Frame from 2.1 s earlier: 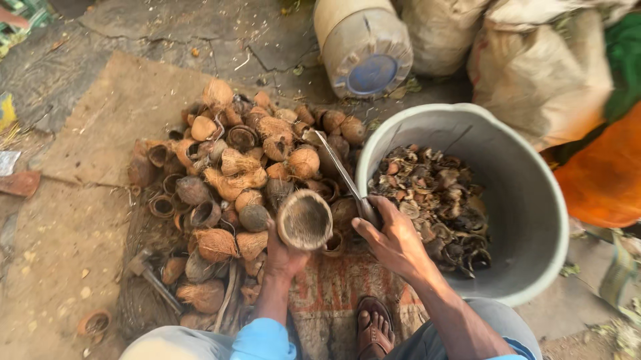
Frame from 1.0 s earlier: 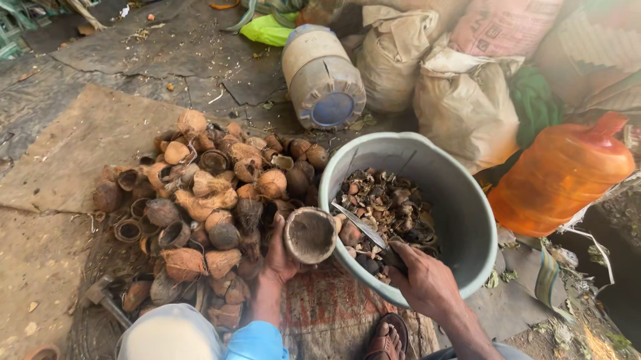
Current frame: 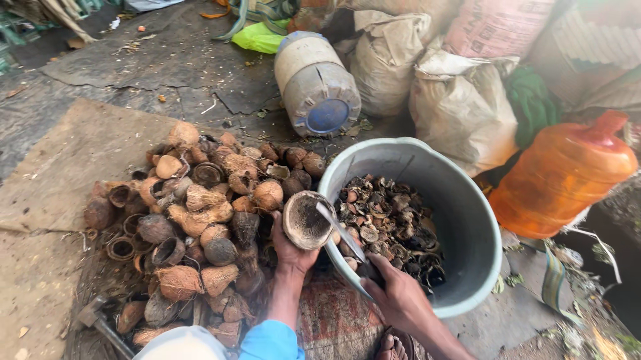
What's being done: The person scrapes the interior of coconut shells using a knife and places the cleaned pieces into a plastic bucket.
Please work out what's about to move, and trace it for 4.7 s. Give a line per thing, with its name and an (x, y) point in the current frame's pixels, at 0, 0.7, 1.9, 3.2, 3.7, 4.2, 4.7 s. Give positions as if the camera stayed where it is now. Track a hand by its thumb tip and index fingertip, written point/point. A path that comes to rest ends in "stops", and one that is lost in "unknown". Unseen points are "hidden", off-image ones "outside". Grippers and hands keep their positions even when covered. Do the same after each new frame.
brown half coconut shell: (309, 220) (314, 228) (345, 211) (363, 219) (361, 212) (346, 208) (346, 209)
steel knife with dark handle: (352, 244) (364, 272) (370, 239) (392, 255) (380, 251) stops
left hand: (274, 213)/(305, 198) (287, 214)/(311, 208) (333, 204)/(338, 193) (368, 208)/(349, 198) (354, 199)/(358, 195) (341, 196)/(338, 186) (342, 196)/(342, 188)
right hand: (361, 280)/(369, 253) (384, 304)/(377, 272) (379, 267)/(380, 246) (411, 274)/(408, 269) (389, 279)/(389, 260) (401, 277)/(395, 258) (396, 275)/(393, 260)

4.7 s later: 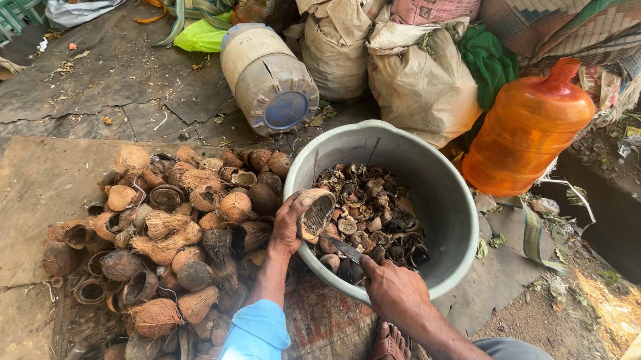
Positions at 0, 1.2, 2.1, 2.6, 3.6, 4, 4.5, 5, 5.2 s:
brown half coconut shell: (314, 214) (310, 210) (306, 207) (313, 209) (345, 225) (332, 201) (319, 223) (313, 218) (317, 213)
steel knife with dark handle: (353, 254) (349, 254) (342, 252) (360, 232) (383, 245) (383, 238) (352, 260) (354, 261) (363, 249)
left hand: (306, 203)/(307, 191) (305, 208)/(300, 192) (306, 203)/(294, 193) (301, 197)/(303, 190) (339, 201)/(336, 201) (307, 193)/(324, 185) (284, 218)/(310, 205) (288, 217)/(307, 200) (296, 215)/(307, 193)
right hand: (371, 278)/(367, 261) (366, 279)/(360, 258) (355, 279)/(355, 262) (372, 257)/(372, 240) (403, 254)/(401, 259) (399, 263)/(395, 241) (371, 285)/(365, 264) (365, 282)/(361, 257) (383, 276)/(380, 255)

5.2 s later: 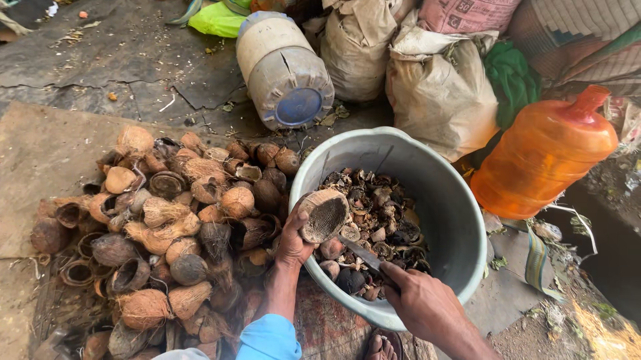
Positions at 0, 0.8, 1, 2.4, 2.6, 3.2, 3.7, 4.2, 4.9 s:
steel knife with dark handle: (370, 259) (366, 255) (359, 256) (365, 249) (364, 256) (355, 270) (351, 269) (345, 269) (339, 259)
left hand: (303, 215)/(315, 193) (312, 215)/(319, 193) (315, 215)/(318, 193) (321, 206)/(317, 189) (320, 208)/(318, 189) (308, 217)/(322, 191) (309, 216)/(323, 193) (322, 212)/(324, 195) (326, 214)/(322, 195)
right hand: (389, 290)/(386, 267) (382, 287)/(381, 271) (378, 291)/(373, 266) (380, 280)/(380, 260) (379, 285)/(377, 261) (370, 297)/(369, 275) (367, 296)/(365, 277) (351, 275)/(352, 261) (349, 281)/(347, 264)

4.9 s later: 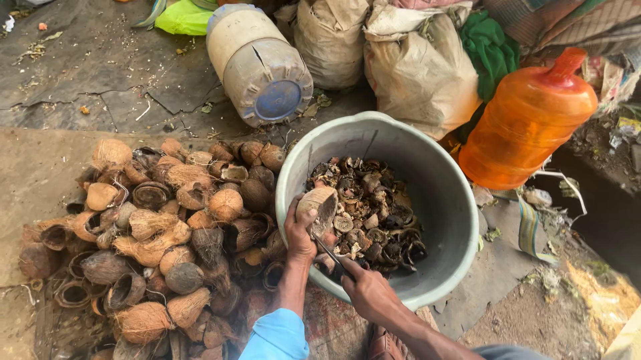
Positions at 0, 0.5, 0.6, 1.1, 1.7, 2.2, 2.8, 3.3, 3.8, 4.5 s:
steel knife with dark handle: (333, 256) (357, 258) (356, 264) (340, 246) (341, 245) (340, 245) (337, 249) (328, 245) (327, 250) (337, 249)
left hand: (314, 213)/(309, 194) (315, 215)/(310, 193) (317, 217)/(311, 193) (316, 213)/(304, 196) (319, 211)/(302, 196) (314, 207)/(305, 196) (286, 206)/(314, 195) (291, 209)/(311, 199) (304, 205)/(308, 197) (304, 205)/(314, 197)
right hand: (345, 277)/(342, 259) (371, 277)/(366, 259) (370, 280)/(366, 264) (349, 272)/(348, 252) (361, 276)/(352, 250) (345, 269)/(348, 256) (347, 276)/(344, 253) (340, 272)/(337, 254) (332, 265)/(330, 244) (356, 277)/(348, 262)

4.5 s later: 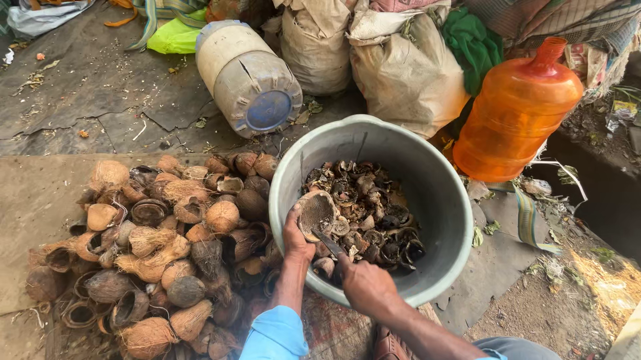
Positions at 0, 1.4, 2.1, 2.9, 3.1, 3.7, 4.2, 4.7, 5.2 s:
brown half coconut shell: (314, 215) (318, 220) (325, 215) (317, 215) (318, 217) (321, 214) (327, 211) (318, 211) (310, 217)
steel knife with dark handle: (333, 247) (323, 254) (346, 249) (323, 247) (326, 256) (328, 251) (347, 240) (337, 241) (335, 259)
left hand: (297, 207)/(308, 198) (303, 208)/(306, 203) (297, 202)/(314, 197) (297, 206)/(309, 199) (301, 206)/(308, 201) (300, 204)/(306, 201) (318, 213)/(314, 198) (299, 216)/(309, 199) (292, 218)/(300, 195)
right hand: (351, 273)/(344, 260) (328, 264)/(326, 251) (361, 265)/(354, 250) (329, 269)/(330, 249) (324, 259)/(324, 249) (329, 260)/(325, 251) (362, 258)/(354, 240) (348, 264)/(343, 242) (352, 283)/(346, 258)

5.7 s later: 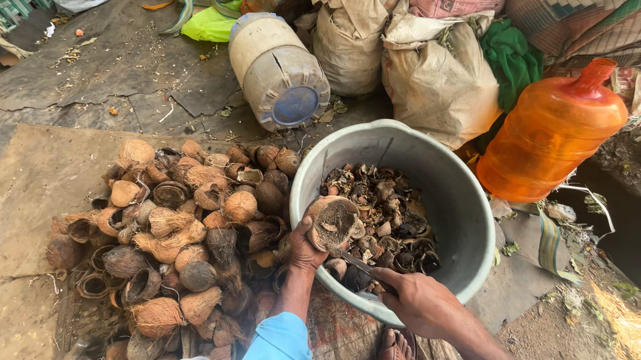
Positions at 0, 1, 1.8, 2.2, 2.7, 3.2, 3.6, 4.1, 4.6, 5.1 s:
steel knife with dark handle: (364, 267) (349, 253) (366, 257) (358, 256) (350, 242) (365, 252) (349, 253) (346, 238) (371, 228) (363, 234)
left hand: (308, 220)/(323, 200) (320, 208)/(332, 199) (325, 215)/(334, 195) (339, 220)/(328, 199) (324, 209)/(316, 198) (329, 215)/(323, 194) (316, 212)/(320, 196) (311, 208)/(328, 196) (309, 206)/(331, 195) (314, 206)/(336, 200)
right hand: (382, 294)/(375, 271) (357, 276)/(352, 253) (384, 285)/(377, 264) (372, 282)/(365, 257) (353, 265)/(356, 246) (388, 281)/(374, 256) (368, 285)/(358, 247) (363, 268)/(354, 244) (391, 272)/(378, 236) (387, 261)/(366, 237)

